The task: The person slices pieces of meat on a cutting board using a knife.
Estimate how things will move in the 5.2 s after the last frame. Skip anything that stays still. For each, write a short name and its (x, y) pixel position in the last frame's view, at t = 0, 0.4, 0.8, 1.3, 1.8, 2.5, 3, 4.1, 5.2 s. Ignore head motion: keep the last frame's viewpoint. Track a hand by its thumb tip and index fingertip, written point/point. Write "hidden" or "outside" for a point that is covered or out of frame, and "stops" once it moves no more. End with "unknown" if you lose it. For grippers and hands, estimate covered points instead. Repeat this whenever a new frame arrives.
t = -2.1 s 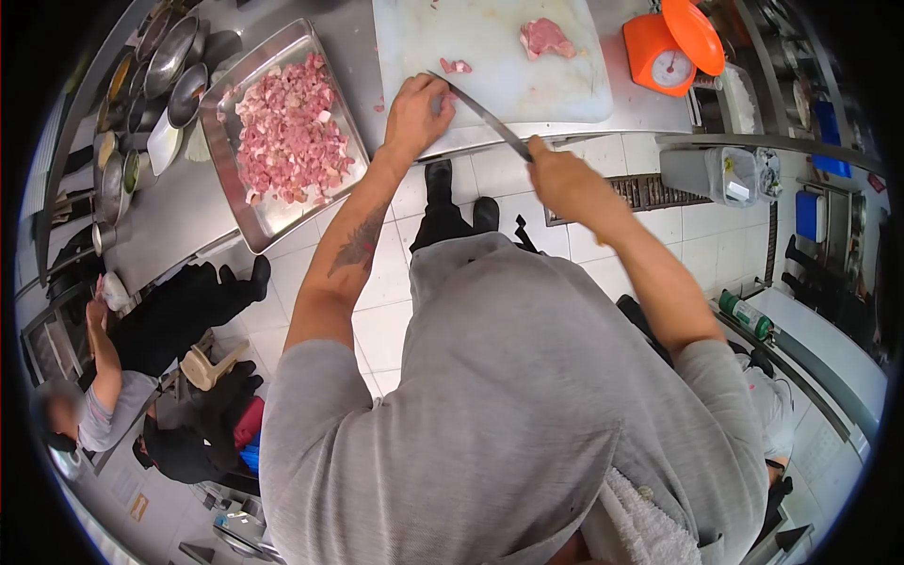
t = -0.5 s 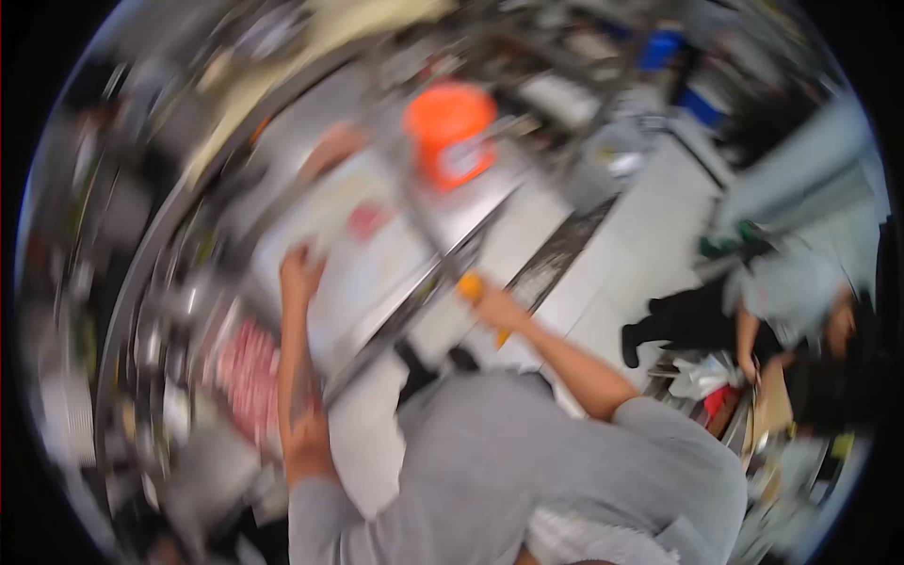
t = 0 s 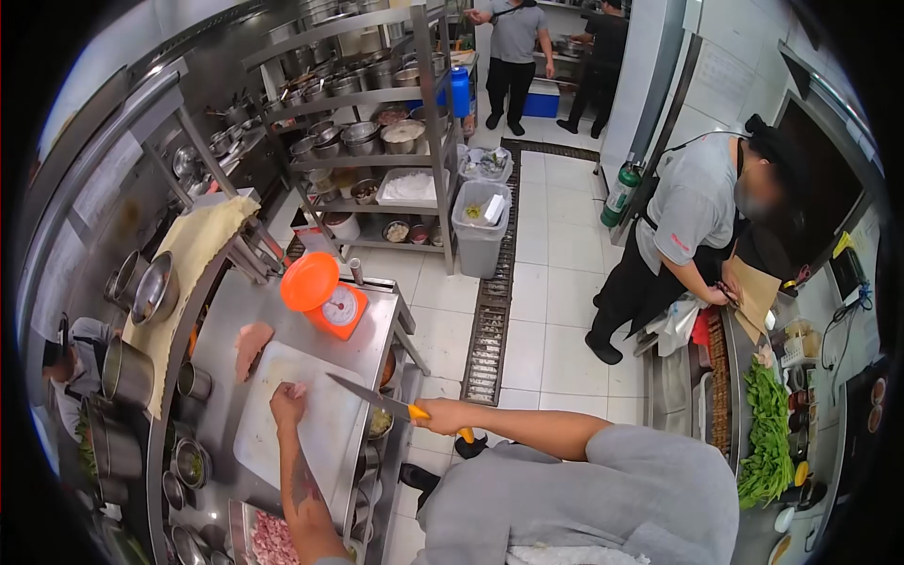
chef's knife with yellow handle: (395, 407) (388, 417) (388, 416) (387, 415) (389, 417) (353, 416) (362, 425) (385, 408) (382, 421)
pink chunk of raw meat: (297, 390) (280, 424) (302, 431) (302, 422) (305, 436) (303, 436) (304, 426) (310, 426) (308, 434)
left hand: (300, 394)/(296, 388) (287, 427)/(276, 422) (312, 432)/(299, 420) (304, 429)/(299, 417) (312, 444)/(297, 432) (318, 443)/(300, 432) (310, 431)/(295, 422) (312, 423)/(299, 423) (307, 437)/(296, 429)
right hand: (412, 423)/(420, 417) (405, 431)/(411, 425) (405, 429)/(414, 423) (406, 427)/(413, 421) (409, 429)/(415, 424) (364, 429)/(379, 424) (371, 441)/(391, 436) (406, 418)/(412, 413) (403, 439)/(400, 432)

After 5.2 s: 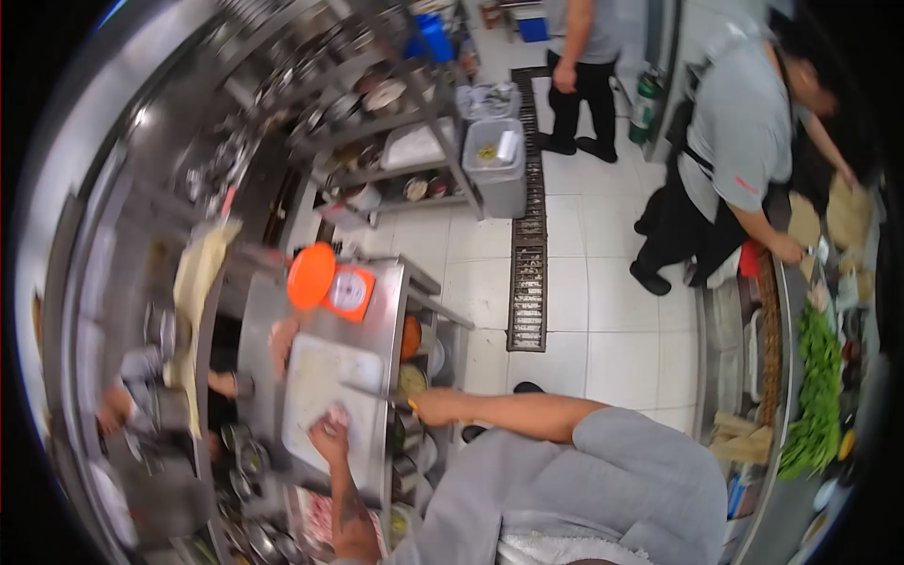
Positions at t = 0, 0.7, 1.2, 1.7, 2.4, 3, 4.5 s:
chef's knife with yellow handle: (397, 400) (334, 409) (348, 415) (371, 414) (392, 396) (399, 397) (325, 419)
left hand: (337, 421)/(326, 415) (333, 424)/(325, 421) (337, 423)/(327, 420) (333, 429)/(326, 425) (335, 429)/(335, 420) (300, 424)/(294, 420) (337, 429)/(332, 424)
right hand: (418, 416)/(417, 408) (349, 410)/(345, 395) (366, 418)/(361, 405) (395, 417)/(383, 407) (405, 412)/(411, 399) (412, 409)/(419, 394) (345, 424)/(339, 410)

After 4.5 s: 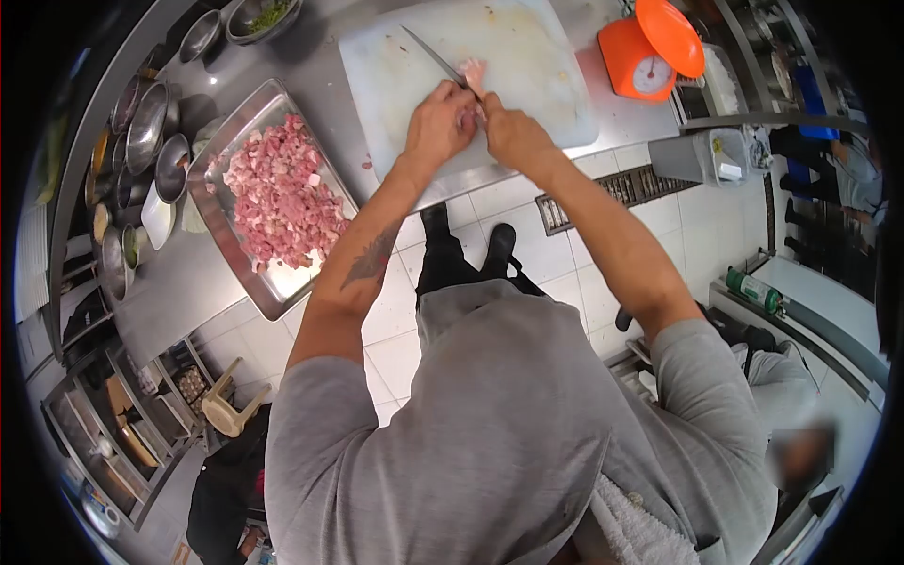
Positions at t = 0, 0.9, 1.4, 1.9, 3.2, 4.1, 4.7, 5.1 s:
chef's knife with yellow handle: (466, 86) (548, 188) (550, 198) (561, 200) (557, 204) (495, 119) (523, 155) (518, 203)
pink chunk of raw meat: (468, 110) (447, 111) (467, 110) (475, 129) (472, 123) (477, 122) (490, 132) (489, 138)
left hand: (468, 115)/(473, 105) (440, 122)/(444, 101) (457, 120)/(461, 101) (470, 140)/(461, 112) (447, 122)/(447, 92) (459, 131)/(476, 114) (476, 142)/(478, 127) (496, 163)/(484, 109)
right hand: (486, 125)/(494, 103) (554, 216)/(562, 203) (558, 223)/(562, 224) (567, 225)/(563, 228) (568, 230)/(564, 191) (498, 135)/(504, 100) (525, 179)/(532, 143) (523, 230)/(531, 191)

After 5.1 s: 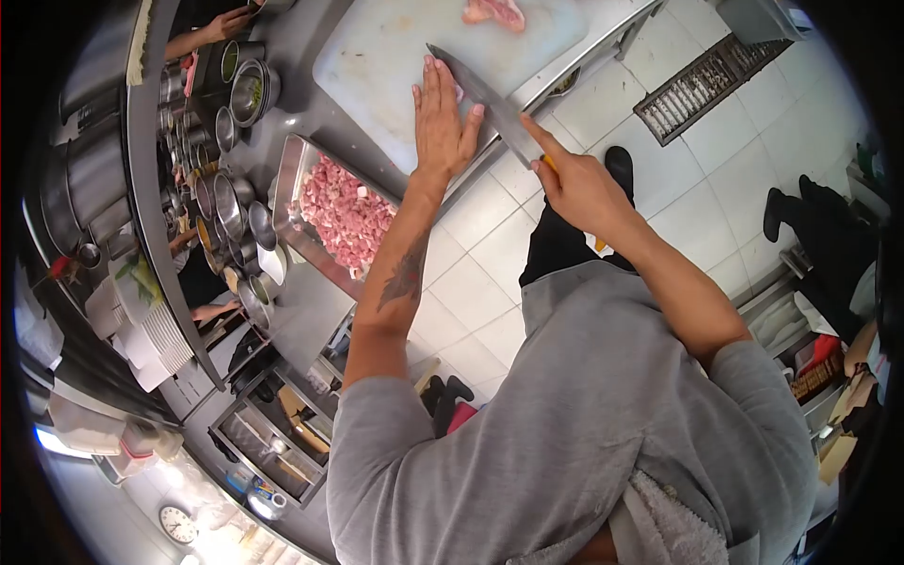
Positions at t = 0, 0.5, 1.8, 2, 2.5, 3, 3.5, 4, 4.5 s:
chef's knife with yellow handle: (520, 140) (456, 71) (606, 132) (529, 151) (496, 160) (444, 54) (518, 112) (502, 116) (483, 128)
pink chunk of raw meat: (456, 90) (456, 91) (447, 84) (441, 99) (434, 101) (388, 127) (387, 117) (412, 111) (410, 115)
small slice of raw meat: hidden hidden hidden hidden hidden (411, 40) (427, 21) stops
left hand: (484, 109)/(440, 64) (468, 100)/(436, 63) (442, 87)/(428, 86) (427, 94)/(423, 96) (427, 116)/(424, 108) (394, 128)/(388, 117) (352, 118)/(348, 104) (418, 116)/(406, 113) (411, 116)/(403, 108)
right hand: (540, 168)/(530, 120) (470, 89)/(456, 49) (626, 169)/(631, 130) (552, 180)/(565, 165) (529, 200)/(536, 176) (456, 80)/(457, 56) (528, 128)/(547, 114) (522, 139)/(535, 127) (515, 154)/(521, 137)

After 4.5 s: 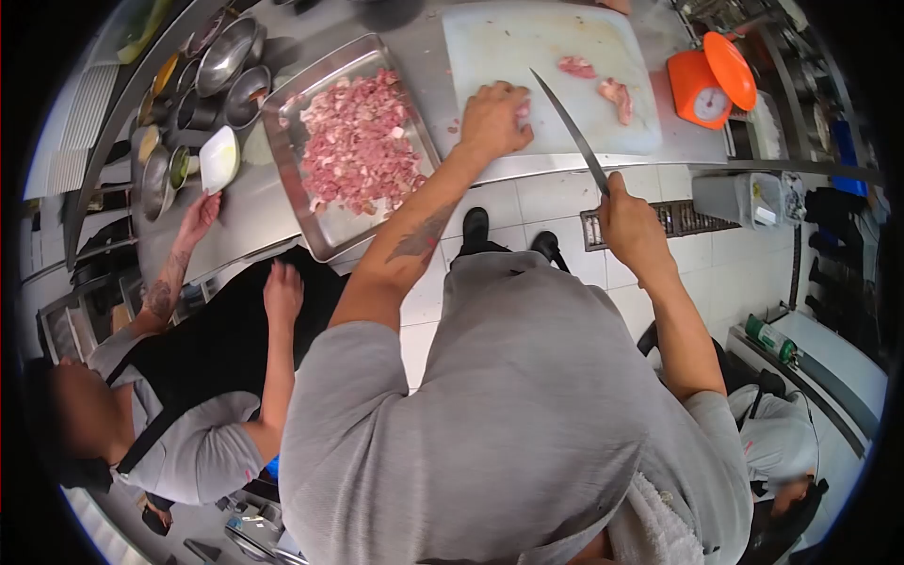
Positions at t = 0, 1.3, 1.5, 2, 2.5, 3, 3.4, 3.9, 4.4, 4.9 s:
chef's knife with yellow handle: (595, 167) (587, 132) (594, 166) (578, 139) (610, 154) (575, 144) (610, 146) (593, 159) (616, 180) (618, 157)
pink chunk of raw meat: (521, 112) (515, 112) (515, 116) (514, 119) (532, 108) (532, 115) (531, 112) (533, 116) (533, 117) (540, 100)
left hand: (522, 113)/(521, 103) (518, 111)/(512, 98) (519, 118)/(519, 109) (517, 117)/(511, 104) (535, 112)/(529, 99) (532, 116)/(534, 106) (535, 116)/(530, 100) (534, 127)/(530, 108) (529, 114)/(525, 111) (547, 108)/(550, 88)
right hand: (606, 197)/(613, 190) (599, 149)/(602, 139) (615, 194)/(616, 180) (596, 159)/(596, 146) (627, 180)/(632, 173) (599, 174)/(594, 155) (623, 169)/(627, 163) (611, 182)/(614, 175) (635, 207)/(638, 201) (622, 172)/(631, 173)

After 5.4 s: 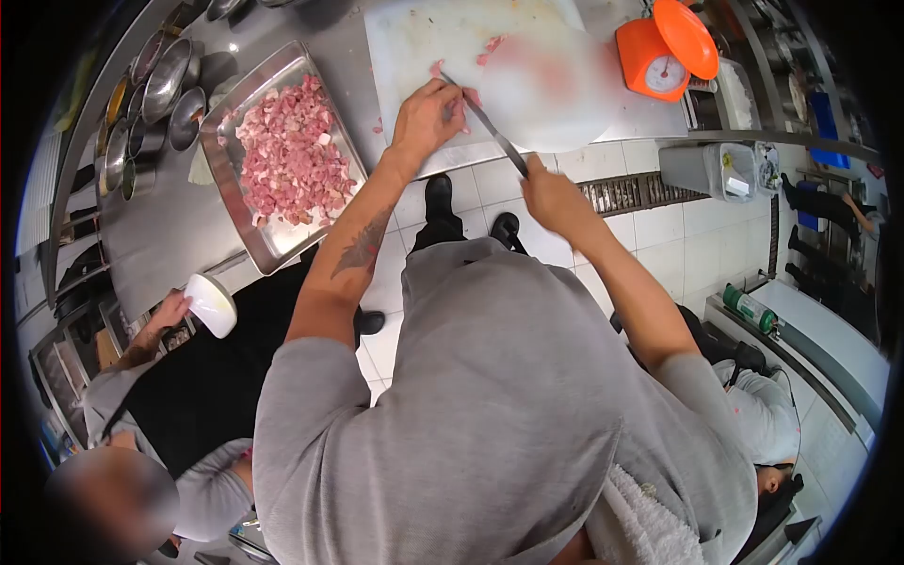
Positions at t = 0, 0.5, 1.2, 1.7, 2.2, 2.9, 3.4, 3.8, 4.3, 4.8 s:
chef's knife with yellow handle: (511, 153) (542, 150) (513, 118) (513, 124) (534, 147) (504, 124) (517, 117) (545, 143) (544, 161) (494, 120)
pink chunk of raw meat: (455, 112) (452, 106) (437, 103) (442, 100) (438, 105) (439, 102) (421, 68) (457, 111) stops
left hand: (459, 111)/(459, 99) (458, 113)/(456, 100) (446, 103)/(439, 98) (441, 102)/(445, 91) (444, 102)/(448, 93) (442, 97)/(442, 90) (428, 73)/(428, 60) (450, 116)/(463, 104) (456, 108)/(457, 100) (456, 105)/(455, 101)
right hand: (524, 183)/(532, 174) (547, 168)/(559, 161) (526, 137)/(531, 129) (521, 149)/(529, 137) (558, 174)/(565, 166) (524, 150)/(527, 140) (530, 139)/(531, 135) (553, 161)/(557, 146) (568, 188)/(573, 176) (509, 140)/(513, 127)

